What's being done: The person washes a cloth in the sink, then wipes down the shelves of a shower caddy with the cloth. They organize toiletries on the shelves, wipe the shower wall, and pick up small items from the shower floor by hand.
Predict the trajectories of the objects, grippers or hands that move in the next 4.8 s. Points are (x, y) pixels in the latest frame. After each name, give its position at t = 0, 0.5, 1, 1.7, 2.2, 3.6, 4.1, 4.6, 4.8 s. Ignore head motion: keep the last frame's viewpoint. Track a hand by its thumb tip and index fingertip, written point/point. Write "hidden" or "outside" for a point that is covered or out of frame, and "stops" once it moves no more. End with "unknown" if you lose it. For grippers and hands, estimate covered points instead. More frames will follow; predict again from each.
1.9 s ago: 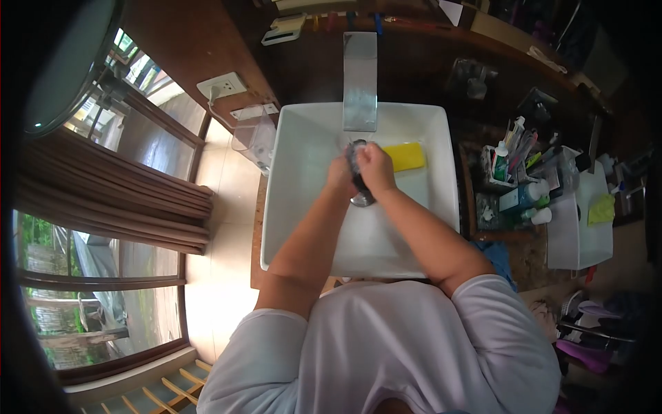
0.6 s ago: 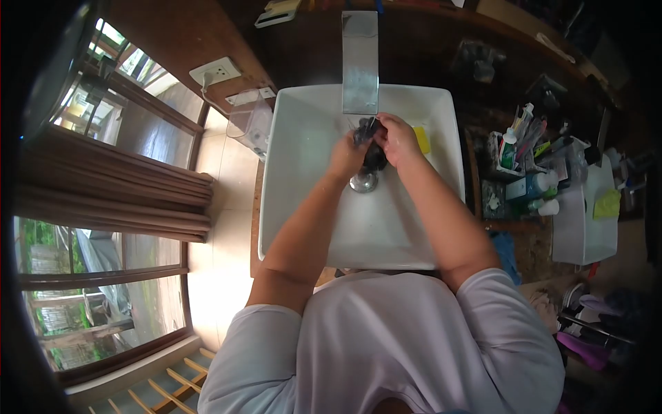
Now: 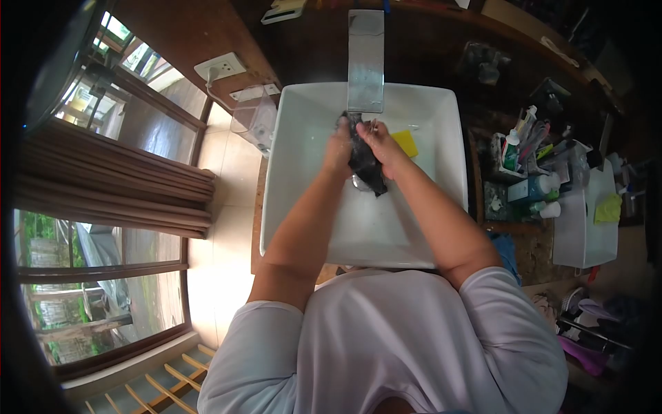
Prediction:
left hand: (344, 120)/(359, 129) (354, 133)/(358, 134) (356, 130)/(357, 128) (349, 125)/(354, 134) (354, 130)/(351, 129) (362, 134)/(358, 129) (354, 134)/(351, 128) (356, 135)/(359, 134) (357, 129)/(361, 131)

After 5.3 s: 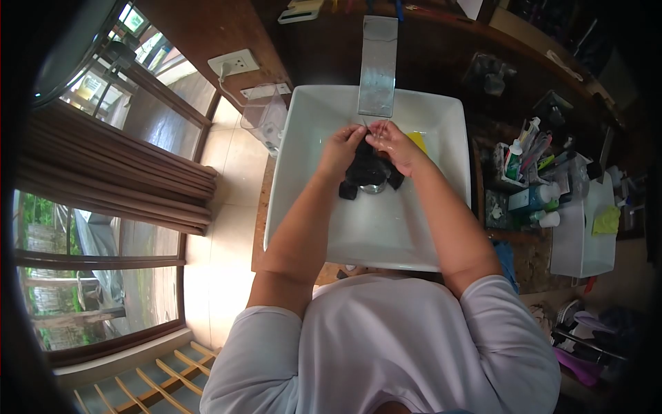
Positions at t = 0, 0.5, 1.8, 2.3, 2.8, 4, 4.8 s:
left hand: (359, 127)/(364, 130) (356, 128)/(359, 130) (354, 126)/(355, 130) (364, 131)/(363, 135) (346, 121)/(350, 129) (355, 126)/(360, 126) (349, 125)/(351, 124)
right hand: (373, 124)/(372, 135) (367, 139)/(371, 143) (372, 129)/(371, 134) (376, 131)/(373, 137) (367, 148)/(369, 146) (367, 133)/(369, 128) (366, 148)/(366, 138)

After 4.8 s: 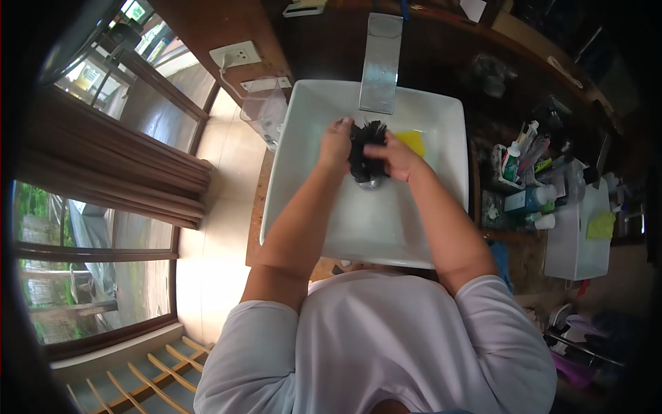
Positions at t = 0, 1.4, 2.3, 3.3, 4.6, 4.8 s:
dark grey cloth: (366, 148) (373, 141) (374, 160) (364, 167) (377, 140) (368, 153)
left hand: (349, 121)/(351, 120) (371, 142)/(377, 130) (365, 126)/(373, 136) (351, 131)/(366, 137) (356, 131)/(354, 127) (358, 156)/(354, 128)
right hand: (366, 144)/(366, 134) (379, 126)/(383, 118) (375, 123)/(377, 132) (355, 132)/(365, 134) (392, 128)/(390, 121) (378, 147)/(372, 131)

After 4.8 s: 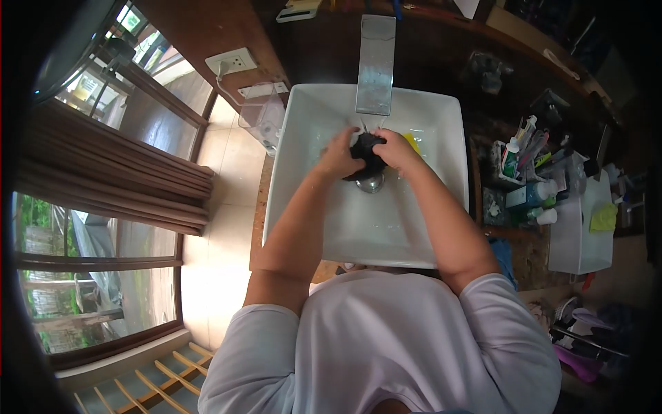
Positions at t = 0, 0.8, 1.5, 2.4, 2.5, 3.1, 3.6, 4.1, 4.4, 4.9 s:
dark grey cloth: (367, 155) (367, 144) (390, 152) (378, 151) (366, 149) (364, 166) (369, 164) (374, 163) (368, 163) (380, 139)
left hand: (357, 158)/(352, 130) (354, 132)/(363, 124) (384, 142)/(387, 124) (356, 146)/(365, 125) (346, 136)/(360, 124) (366, 144)/(366, 131) (359, 151)/(362, 144) (383, 142)/(395, 128) (378, 128)/(381, 127) (364, 155)/(364, 127)
right hand: (377, 149)/(370, 133) (385, 124)/(382, 122) (496, 70)/(497, 57) (401, 131)/(383, 139) (393, 133)/(377, 140) (365, 156)/(357, 154) (355, 180)/(355, 175) (371, 183)/(356, 185) (352, 176)/(353, 176) (372, 157)/(371, 162)

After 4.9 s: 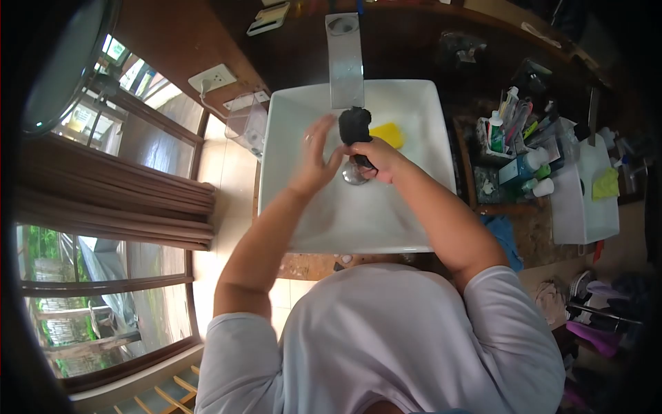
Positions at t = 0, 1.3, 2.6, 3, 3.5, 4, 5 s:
dark grey cloth: (356, 130) (338, 185) (273, 330) (251, 368) (237, 394) outside outside
left hand: (340, 147)/(336, 121) (348, 192)/(347, 198) (359, 395)/(352, 391) (413, 375)/(419, 373) outside outside outside
right hand: (350, 149)/(350, 154) (342, 180)/(337, 172) (278, 328)/(264, 326) (276, 299)/(270, 295) (234, 399)/(231, 398) outside outside/(276, 411)

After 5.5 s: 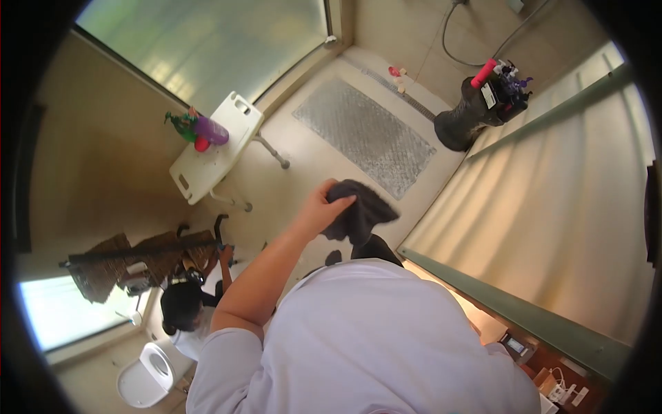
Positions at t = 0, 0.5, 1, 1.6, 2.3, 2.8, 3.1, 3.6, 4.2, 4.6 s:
dark grey cloth: (358, 210) (359, 80) (366, 13) outside outside outside outside outside outside outside
left hand: (350, 196)/(348, 193) (355, 91)/(354, 82) (357, 22)/(363, 10) outside outside stops
right hand: (424, 285)/(426, 281) (407, 130)/(403, 130) (354, 27)/(355, 22) outside outside outside outside outside outside outside

